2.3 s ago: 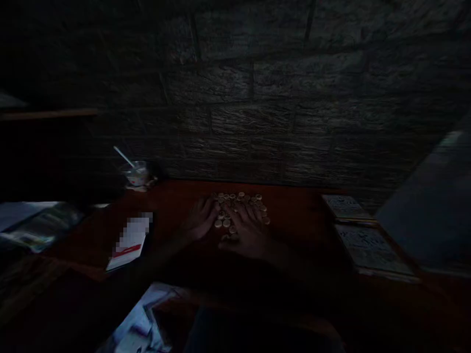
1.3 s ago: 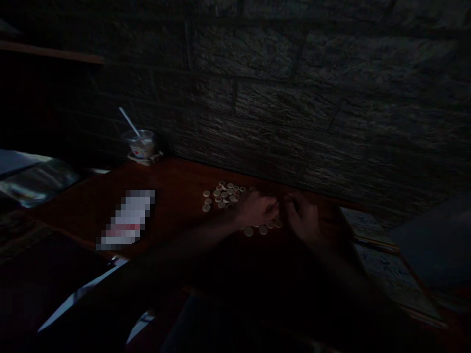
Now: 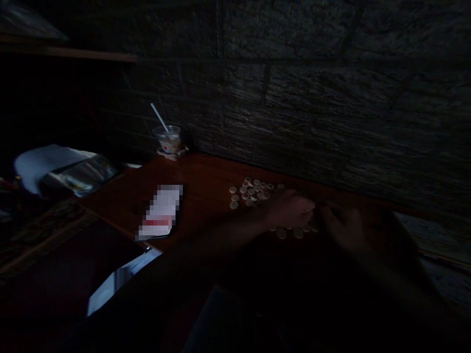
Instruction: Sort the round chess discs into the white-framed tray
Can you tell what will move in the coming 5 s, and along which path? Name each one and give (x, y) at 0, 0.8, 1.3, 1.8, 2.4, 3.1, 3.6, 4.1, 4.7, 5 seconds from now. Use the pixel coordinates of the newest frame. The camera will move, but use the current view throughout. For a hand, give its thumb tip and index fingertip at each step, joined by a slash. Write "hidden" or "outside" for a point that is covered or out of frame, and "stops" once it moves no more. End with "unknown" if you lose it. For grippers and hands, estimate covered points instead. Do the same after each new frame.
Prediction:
printed chess box lid: (453, 289) (453, 289) (453, 289) (453, 289) (453, 289) (453, 289) outside (359, 277) (295, 252) (296, 251)
pile of round wooden chess discs: (265, 201) (265, 201) (263, 205) (269, 207) (275, 207) (285, 204) (294, 202) stops
left hand: (310, 212)/(301, 218) (305, 208)/(295, 212) (301, 190)/(291, 201) (283, 178)/(285, 182) (267, 228)/(260, 193) (269, 211)/(267, 188) (339, 222)/(338, 226) (323, 225)/(325, 232) (269, 173)/(274, 178) (277, 185)/(279, 187)
right hand: (318, 203)/(319, 219) (315, 205)/(312, 218) (290, 226)/(293, 204) (271, 225)/(274, 197) (273, 229)/(282, 194) (276, 220)/(285, 189) (430, 251)/(451, 236) (357, 279)/(361, 256) (289, 252)/(290, 222) (301, 224)/(300, 223)

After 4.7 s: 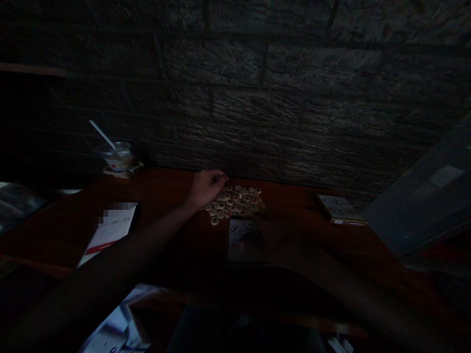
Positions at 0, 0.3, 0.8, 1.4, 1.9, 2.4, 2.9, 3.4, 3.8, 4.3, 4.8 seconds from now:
printed chess box lid: (249, 241) (250, 240) (249, 239) (249, 239) (252, 239) (252, 240) (254, 237) (257, 238) (260, 233) (238, 185) (255, 195)
left hand: (223, 178)/(229, 181) (230, 187)/(232, 189) (219, 222)/(215, 211) (242, 228)/(237, 218) (246, 266)/(264, 225) (246, 266)/(272, 230) (247, 265)/(271, 225) (248, 265)/(273, 223) (248, 259)/(272, 214) (224, 178)/(246, 179) (237, 186)/(252, 187)
right hand: (241, 242)/(243, 217) (250, 217)/(253, 217) (274, 201)/(268, 206) (262, 214)/(258, 215) (270, 207)/(264, 207) (270, 208)/(264, 207) (269, 206)/(264, 208) (270, 206)/(265, 207) (273, 202)/(266, 206) (276, 199)/(266, 204) (268, 200)/(267, 213)

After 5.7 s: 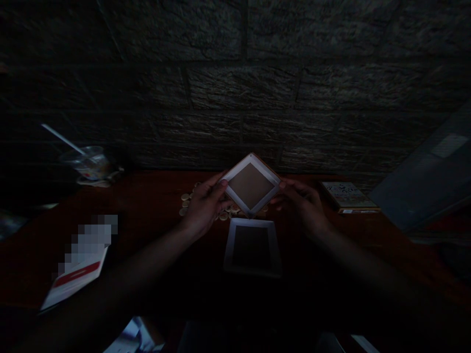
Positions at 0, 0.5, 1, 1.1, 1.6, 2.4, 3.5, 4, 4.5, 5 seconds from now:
printed chess box lid: (251, 184) (265, 192) (296, 188) (298, 191) (298, 194) (298, 195) (399, 227) (390, 237) (383, 245) (383, 245)
left hand: (230, 180)/(233, 174) (246, 200)/(247, 192) (216, 177)/(221, 183) (216, 183)/(221, 186) (216, 187)/(222, 189) (217, 187)/(223, 189) (217, 186)/(222, 190) (215, 187)/(219, 190) (217, 188)/(222, 190) (220, 191)/(224, 190)
right hand: (280, 183)/(277, 183) (290, 177)/(287, 179) (310, 170)/(308, 179) (310, 172)/(310, 180) (310, 176)/(310, 182) (311, 176)/(310, 181) (395, 201)/(399, 208) unknown

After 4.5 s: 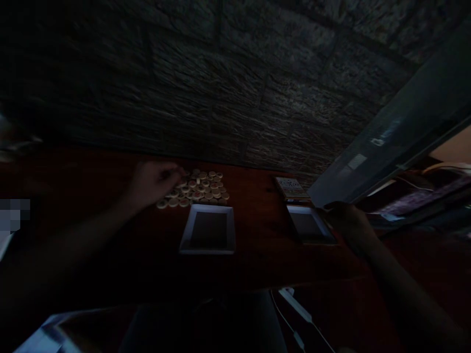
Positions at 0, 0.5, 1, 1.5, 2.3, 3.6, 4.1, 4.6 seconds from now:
left hand: (178, 173)/(184, 176) (181, 176)/(186, 177) (177, 178)/(183, 177) (182, 184)/(190, 182) (182, 178)/(189, 173) (183, 180)/(190, 180) (185, 184)/(192, 185) (182, 183)/(193, 181)

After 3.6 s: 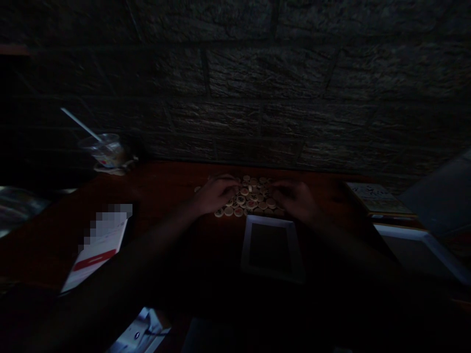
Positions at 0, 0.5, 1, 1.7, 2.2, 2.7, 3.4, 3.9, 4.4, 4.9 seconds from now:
left hand: (236, 188)/(242, 188) (238, 192)/(244, 193) (236, 191)/(245, 189) (238, 191)/(245, 191) (233, 190)/(242, 189) (225, 187)/(232, 188) (226, 184)/(229, 187) (213, 183)/(217, 183) (203, 181)/(204, 184) (208, 182)/(210, 184)
right hand: (272, 190)/(266, 191) (271, 192)/(263, 192) (273, 190)/(266, 193) (274, 191)/(265, 192) (272, 191)/(263, 191) (260, 196)/(251, 197) (271, 185)/(263, 189) stops

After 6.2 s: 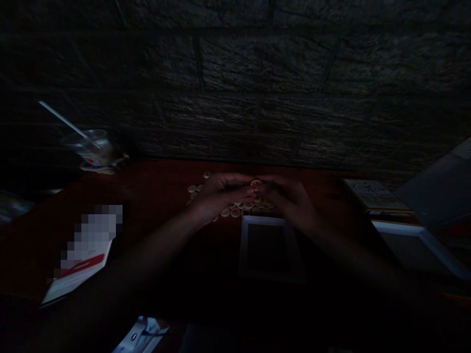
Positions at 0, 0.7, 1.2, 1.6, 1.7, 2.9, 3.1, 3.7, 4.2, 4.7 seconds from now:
left hand: (258, 190)/(259, 181) (265, 197)/(267, 180) (259, 187)/(261, 181) (265, 201)/(265, 185) (266, 202)/(265, 185) (258, 185)/(259, 176) (258, 185)/(259, 177) (258, 184)/(264, 180) (260, 186)/(261, 179) (248, 205)/(251, 206)
right hand: (258, 187)/(252, 182) (259, 187)/(256, 192) (254, 196)/(251, 188) (257, 191)/(259, 193) (257, 192)/(259, 193) (257, 194)/(256, 183) (257, 193)/(256, 182) (257, 196)/(254, 185) (258, 198)/(255, 189) (263, 200)/(260, 196)

